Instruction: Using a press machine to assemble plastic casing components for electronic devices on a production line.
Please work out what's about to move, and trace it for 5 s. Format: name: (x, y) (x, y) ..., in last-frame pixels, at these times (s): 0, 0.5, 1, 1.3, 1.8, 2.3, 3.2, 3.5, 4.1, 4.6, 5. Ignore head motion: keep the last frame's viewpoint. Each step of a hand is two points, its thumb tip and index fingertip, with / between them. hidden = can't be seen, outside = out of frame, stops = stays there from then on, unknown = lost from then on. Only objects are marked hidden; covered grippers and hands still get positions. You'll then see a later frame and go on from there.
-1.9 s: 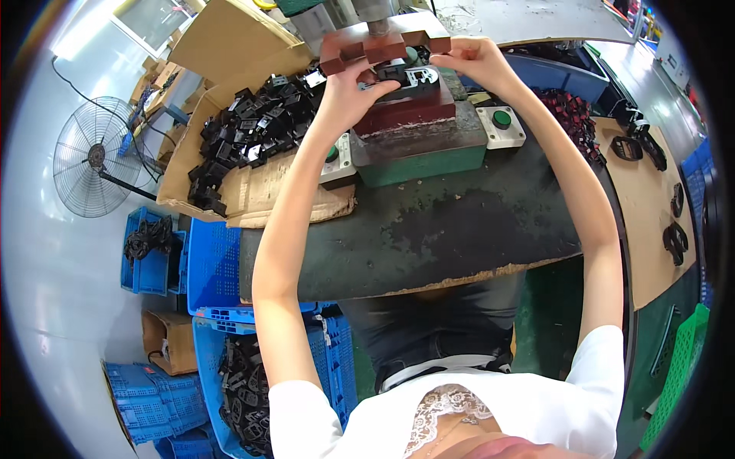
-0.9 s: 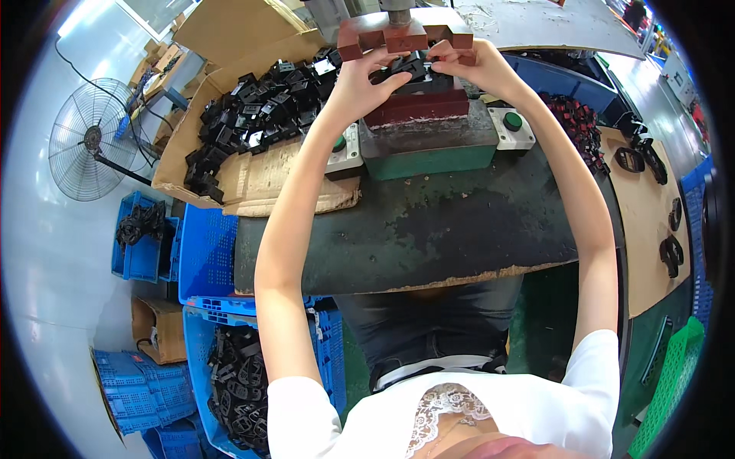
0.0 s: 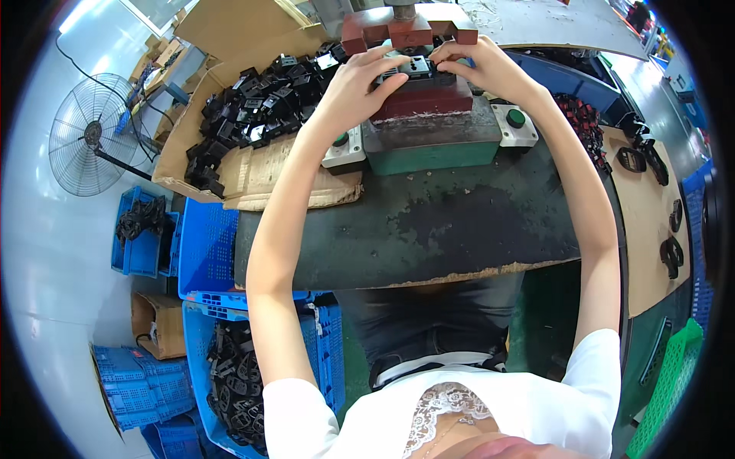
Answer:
black oval plastic casing: (417, 76) (417, 76) (417, 76) (417, 76) (417, 76) (414, 73) (427, 92) (430, 102) (279, 181) (212, 241) (203, 252)
black square socket insert: (416, 67) (413, 68) (413, 68) (413, 68) (413, 68) (412, 70) (425, 86) (428, 97) (281, 178) (213, 239) (203, 250)
red rocker switch: (436, 64) (436, 66) (436, 66) (436, 66) (436, 66) (435, 68) (456, 79) (460, 91) (305, 161) (219, 222) (207, 235)
black oval plastic casing: (632, 160) (632, 160) (632, 160) (632, 160) (632, 160) (626, 159) (641, 154) (635, 160) (630, 149) (445, 128) (398, 85)
left hand: (403, 78)/(403, 61) (339, 149)/(335, 140) (347, 141)/(335, 142) (349, 143)/(334, 148) (340, 126)/(327, 133) (403, 91)/(389, 61) (419, 114)/(395, 80) (422, 124)/(396, 90) (306, 201)/(264, 162) (238, 248)/(202, 231) (224, 259)/(190, 248)
right hand: (440, 65)/(433, 57) (524, 111)/(520, 101) (526, 129)/(521, 119) (522, 127)/(520, 118) (625, 124)/(629, 106) (630, 155)/(634, 149) (641, 156)/(646, 158) (633, 157)/(643, 162) (631, 154)/(638, 159) (469, 142)/(460, 107) (422, 95)/(397, 77)

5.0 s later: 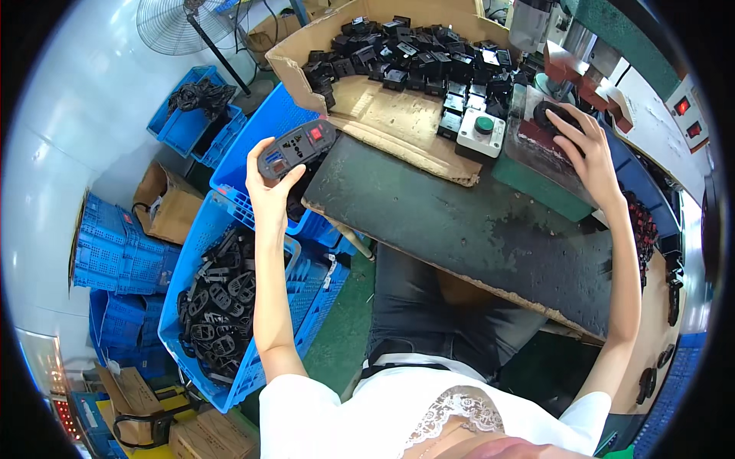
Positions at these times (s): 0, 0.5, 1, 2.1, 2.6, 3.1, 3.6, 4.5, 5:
black square socket insert: hidden hidden hidden (363, 70) (449, 93) (475, 109) (450, 93) (476, 66) (562, 108)
red rocker switch: hidden hidden hidden hidden hidden (613, 192) (620, 187) (608, 153) (577, 115)
left hand: (305, 168)/(273, 139) (298, 168)/(270, 142) (282, 144)/(266, 127) (365, 75)/(360, 69) (442, 72)/(457, 89) (471, 100)/(474, 100) (446, 90)/(457, 75) (489, 80)/(477, 59) (570, 126)/(568, 103)
right hand: (561, 139)/(552, 112) (561, 127)/(550, 103) (605, 160)/(605, 134) (633, 198)/(634, 192) (610, 199)/(615, 186) (611, 199)/(618, 193) (618, 188)/(627, 193) (611, 158)/(608, 151) (579, 123)/(577, 116)

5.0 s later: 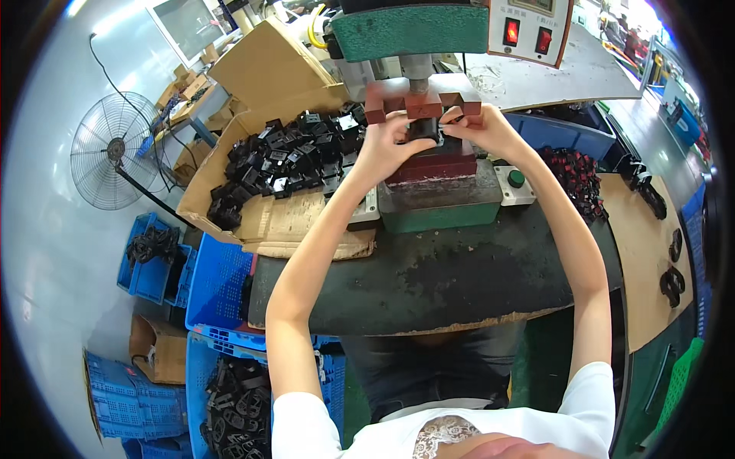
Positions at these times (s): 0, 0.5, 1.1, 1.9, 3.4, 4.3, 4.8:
black oval plastic casing: (425, 139) (425, 139) (425, 139) (425, 139) (423, 138) (408, 210) (368, 226)
black square socket insert: (421, 130) (423, 131) (426, 134) (424, 132) (422, 134) (410, 209) (363, 220)
red rocker switch: (444, 123) (446, 129) (448, 131) (445, 129) (440, 133) (443, 204) (401, 212)
left hand: (434, 142)/(425, 121) (425, 144)/(420, 121) (418, 147)/(418, 131) (362, 200)/(353, 193) (418, 156)/(407, 127) (406, 236)/(393, 186) (367, 247)/(351, 201)
right hand: (447, 130)/(443, 124) (451, 133)/(446, 124) (452, 135)/(446, 124) (519, 184)/(521, 174) (563, 160)/(580, 148) (643, 190)/(647, 161) (647, 183)/(651, 176)

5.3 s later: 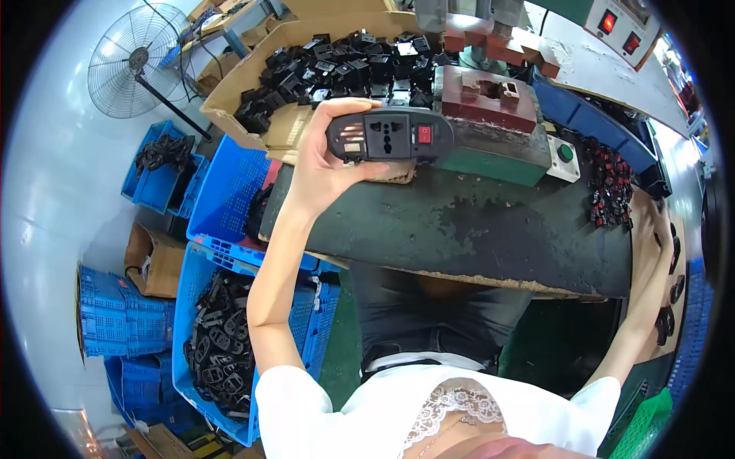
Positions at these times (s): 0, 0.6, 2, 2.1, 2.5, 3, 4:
black oval plastic casing: (389, 135) (325, 145) (217, 183) (232, 194) hidden hidden hidden
black square socket insert: (388, 135) (320, 146) (217, 183) hidden hidden hidden hidden
red rocker switch: (425, 134) (350, 133) (226, 174) hidden hidden hidden hidden
black oval plastic casing: hidden hidden hidden hidden (672, 250) (669, 255) (670, 265)
left hand: (391, 174)/(370, 105) (332, 178)/(302, 126) (221, 195)/(198, 178) (210, 187)/(189, 173) (238, 114)/(233, 106) (354, 76)/(357, 70) (360, 85)/(362, 79)
right hand: (665, 204)/(668, 194) (676, 238)/(674, 216) unknown

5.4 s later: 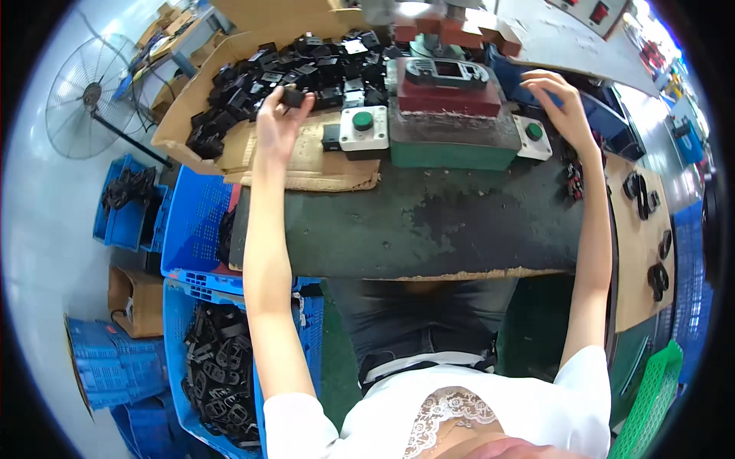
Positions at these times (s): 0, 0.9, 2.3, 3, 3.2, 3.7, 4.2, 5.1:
black square socket insert: (293, 99) (307, 110) (359, 47) (440, 61) (445, 66) stops
red rocker switch: hidden (559, 129) (542, 112) (547, 107) (549, 106) (551, 101) (550, 93) (473, 67)
left hand: (276, 88)/(290, 88) (318, 116)/(302, 99) (350, 61)/(351, 48) (435, 74)/(428, 49) (431, 76)/(435, 56) (432, 74)/(437, 58) (361, 120)/(360, 111) (370, 124)/(368, 114)
right hand: (531, 89)/(525, 79) (556, 133)/(556, 121) (541, 117)/(538, 107) (544, 112)/(542, 99) (546, 110)/(544, 97) (546, 106)/(549, 86) (547, 104)/(552, 79) (477, 71)/(473, 63)

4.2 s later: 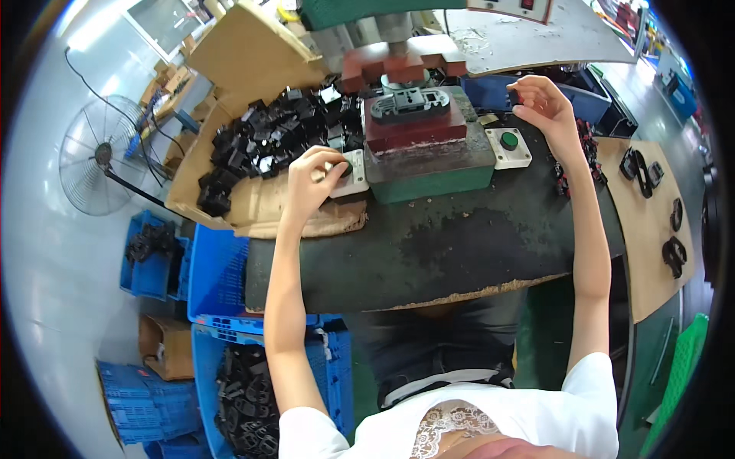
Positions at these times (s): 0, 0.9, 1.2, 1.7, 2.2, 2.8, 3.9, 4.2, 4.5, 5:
black oval plastic casing: (410, 104) (410, 104) (410, 104) (410, 104) (410, 104) (410, 104) (410, 104) (411, 109) (399, 137) (362, 163)
black square socket insert: (409, 99) (409, 99) (409, 99) (409, 99) (409, 99) (409, 99) (410, 101) (414, 107) (399, 131) (360, 160)
red rocker switch: (513, 98) (436, 92) (437, 91) (433, 93) (433, 95) (433, 95) (431, 98) (438, 104) (431, 135) (386, 139)
left hand: (344, 165)/(342, 157) (353, 168)/(349, 159) (353, 168)/(348, 160) (353, 167)/(346, 160) (354, 168)/(347, 165) (351, 168)/(344, 167) (405, 124)/(390, 94) (403, 131)/(392, 90) (392, 152)/(378, 114) (371, 184)/(344, 155)
right hand: (516, 109)/(515, 82) (442, 94)/(438, 87) (445, 93)/(442, 88) (441, 95)/(436, 87) (515, 136)/(515, 127) (513, 143)/(517, 133) (506, 140)/(511, 134) (571, 96)/(573, 93) (621, 165)/(619, 146) (635, 160)/(642, 156)

